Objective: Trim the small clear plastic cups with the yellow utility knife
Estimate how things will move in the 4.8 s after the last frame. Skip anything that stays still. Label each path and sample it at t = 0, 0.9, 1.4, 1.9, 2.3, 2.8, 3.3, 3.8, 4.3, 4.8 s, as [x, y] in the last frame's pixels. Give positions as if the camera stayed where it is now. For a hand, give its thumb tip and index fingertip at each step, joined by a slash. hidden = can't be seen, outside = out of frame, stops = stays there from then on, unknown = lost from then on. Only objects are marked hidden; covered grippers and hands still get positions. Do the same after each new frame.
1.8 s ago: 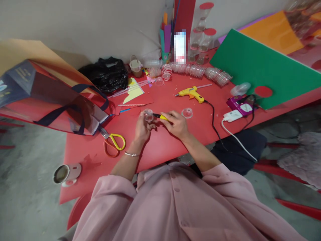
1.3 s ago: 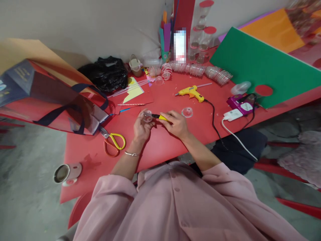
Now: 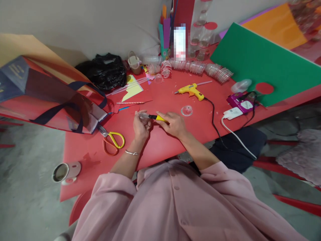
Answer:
yellow utility knife: [159, 118] [158, 118] [159, 118] [161, 115] [159, 119] [162, 114] [158, 120] [159, 119] [159, 118] [156, 100]
small clear plastic cup: [143, 117] [143, 118] [143, 118] [148, 119] [145, 119] [142, 119] [145, 117] [143, 116] [144, 115] [146, 101]
left hand: [136, 110]/[145, 112] [136, 111]/[142, 119] [136, 111]/[142, 118] [140, 113]/[149, 118] [139, 113]/[145, 118] [132, 112]/[140, 113] [137, 110]/[148, 112] [135, 110]/[144, 111] [136, 109]/[146, 110] [138, 94]/[148, 96]
right hand: [157, 122]/[157, 112] [158, 122]/[157, 112] [158, 122]/[158, 112] [159, 119]/[160, 109] [158, 122]/[157, 113] [162, 118]/[162, 109] [157, 123]/[156, 114] [158, 123]/[157, 113] [158, 122]/[157, 113] [155, 103]/[154, 95]

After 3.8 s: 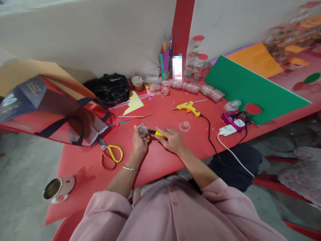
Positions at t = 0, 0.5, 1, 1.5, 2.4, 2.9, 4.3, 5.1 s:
yellow utility knife: [158, 134] [158, 133] [156, 116] [157, 116] [156, 114] [159, 112] [156, 115] [157, 114]
small clear plastic cup: [143, 130] [144, 129] [146, 116] [145, 111] [145, 109] [145, 111] stops
left hand: [136, 124]/[144, 125] [137, 123]/[146, 125] [138, 110]/[148, 111] [138, 106]/[146, 108] [138, 105]/[147, 105] [138, 105]/[148, 109] [138, 106]/[148, 108] [140, 107]/[148, 110]
right hand: [157, 137]/[156, 128] [157, 136]/[156, 128] [155, 118]/[154, 110] [156, 119]/[155, 111] [158, 118]/[156, 109] [160, 115]/[159, 107] [159, 118]/[156, 109] [159, 118]/[156, 109]

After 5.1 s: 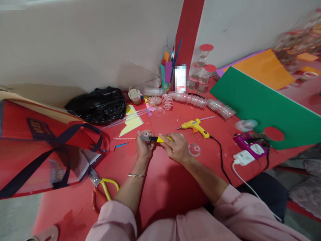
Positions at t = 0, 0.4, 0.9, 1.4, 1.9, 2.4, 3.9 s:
yellow utility knife: [160, 139] [168, 131] [160, 139] [163, 136] [160, 140] [165, 134] [168, 147]
small clear plastic cup: [146, 136] [145, 137] [147, 136] [144, 138] [147, 136] [147, 137] [149, 143]
left hand: [139, 130]/[149, 132] [137, 130]/[149, 132] [138, 129]/[149, 131] [137, 130]/[150, 133] [138, 129]/[149, 131] [139, 130]/[150, 132] [141, 141]/[148, 138]
right hand: [163, 144]/[159, 134] [170, 136]/[168, 126] [162, 144]/[159, 134] [165, 139]/[163, 131] [162, 145]/[159, 135] [166, 139]/[164, 130] [170, 155]/[171, 146]

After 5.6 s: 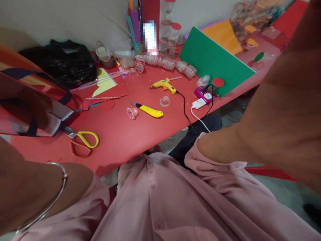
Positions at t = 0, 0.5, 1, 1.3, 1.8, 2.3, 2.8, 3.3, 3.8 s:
yellow utility knife: [148, 110] [148, 110] [146, 109] [137, 97] [129, 91] [135, 93] [137, 91] [129, 95] [130, 95]
small clear plastic cup: [132, 113] [132, 113] [132, 112] [128, 108] [126, 101] [133, 98] [130, 95] [116, 93] [117, 94]

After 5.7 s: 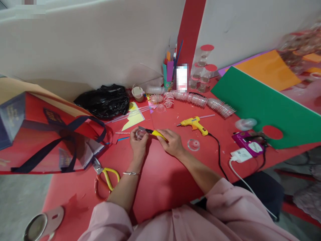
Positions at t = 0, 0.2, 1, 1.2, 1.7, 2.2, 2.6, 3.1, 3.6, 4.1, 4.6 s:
left hand: [148, 134]/[138, 129] [148, 134]/[139, 127] [140, 129]/[143, 129] [139, 129]/[143, 129] [137, 128]/[143, 128] stops

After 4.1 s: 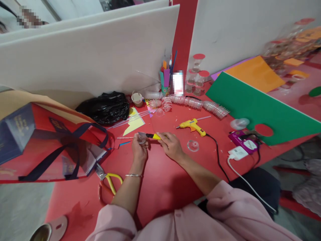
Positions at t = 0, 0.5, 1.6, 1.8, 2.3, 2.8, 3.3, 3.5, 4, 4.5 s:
yellow utility knife: [155, 137] [155, 138] [157, 138] [158, 138] [159, 137] [158, 138] [163, 134] [158, 139] [160, 136] [161, 135]
left hand: [136, 133]/[142, 136] [136, 132]/[143, 134] [140, 134]/[145, 132] [141, 135]/[144, 131] [143, 135]/[143, 131] [143, 135]/[143, 131] [138, 134]/[144, 131] stops
right hand: [160, 140]/[157, 132] [159, 142]/[155, 134] [161, 143]/[159, 135] [162, 143]/[159, 134] [163, 142]/[160, 133] [162, 143]/[159, 135] [166, 139]/[164, 131] [162, 143]/[159, 135] [164, 141]/[162, 132] [165, 140]/[162, 132]

